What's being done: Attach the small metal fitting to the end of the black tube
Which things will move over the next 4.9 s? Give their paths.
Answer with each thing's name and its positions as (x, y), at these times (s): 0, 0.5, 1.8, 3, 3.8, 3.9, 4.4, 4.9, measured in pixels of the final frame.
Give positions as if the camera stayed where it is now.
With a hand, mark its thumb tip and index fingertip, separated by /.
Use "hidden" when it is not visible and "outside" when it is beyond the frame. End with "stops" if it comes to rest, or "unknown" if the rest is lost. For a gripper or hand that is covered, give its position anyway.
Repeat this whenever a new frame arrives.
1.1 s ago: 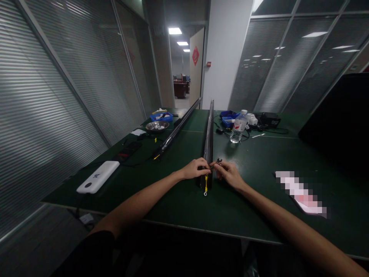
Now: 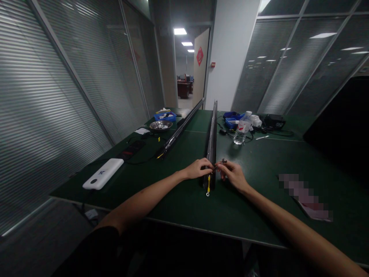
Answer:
right hand: (218, 165)/(216, 168) (217, 165)/(215, 167) (216, 158)/(220, 157) (223, 161)/(220, 162) (222, 162)/(221, 165) stops

